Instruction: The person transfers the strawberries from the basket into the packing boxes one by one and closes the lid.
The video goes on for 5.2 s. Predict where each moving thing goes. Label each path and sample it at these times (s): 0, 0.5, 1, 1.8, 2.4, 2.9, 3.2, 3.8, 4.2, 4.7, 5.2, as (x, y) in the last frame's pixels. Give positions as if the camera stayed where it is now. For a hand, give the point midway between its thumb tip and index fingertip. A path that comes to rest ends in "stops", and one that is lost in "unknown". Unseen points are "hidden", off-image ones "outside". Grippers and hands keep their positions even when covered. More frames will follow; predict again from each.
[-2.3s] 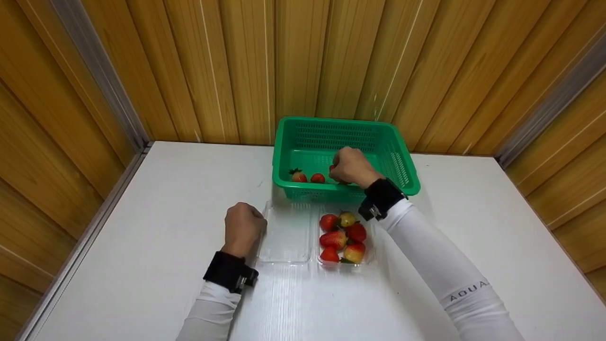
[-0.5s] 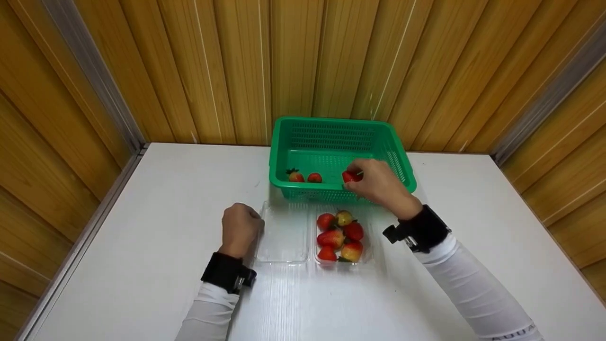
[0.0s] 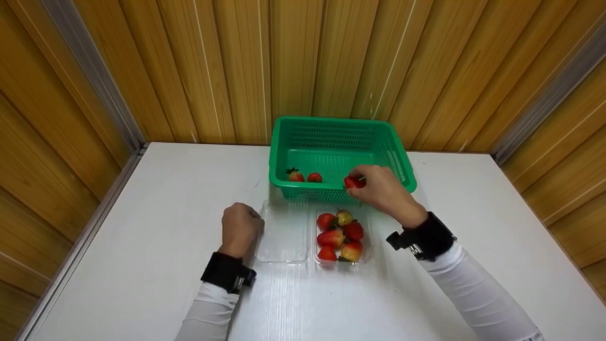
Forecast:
red strawberry: (353, 183) (353, 190) (354, 197) (355, 204) (353, 208) stops
right hand: (354, 188) (354, 196) (354, 203) (355, 210) (354, 214) (353, 215) (353, 215) (353, 215) (356, 214) (354, 208) (349, 201)

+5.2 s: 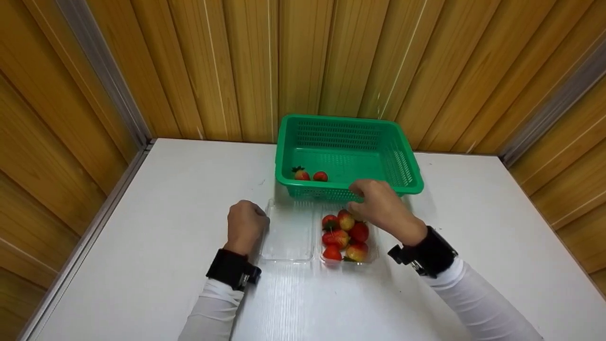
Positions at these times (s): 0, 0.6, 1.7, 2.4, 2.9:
right hand: (355, 201) (348, 187) (341, 171) (336, 171) (329, 175)

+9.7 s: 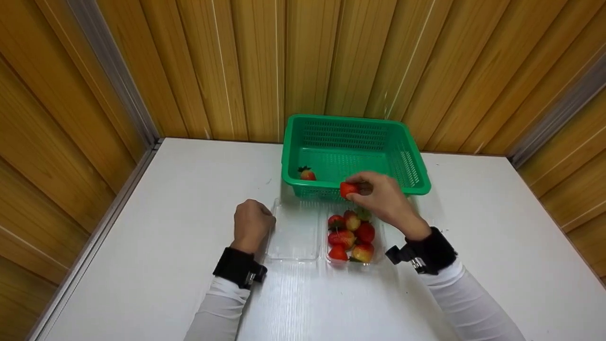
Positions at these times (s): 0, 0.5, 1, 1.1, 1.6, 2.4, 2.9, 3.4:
round red strawberry: (348, 190) (343, 204) (343, 205) (342, 205) (339, 209) stops
right hand: (353, 195) (347, 208) (346, 209) (346, 209) (349, 209) (347, 207) (346, 196) (342, 181)

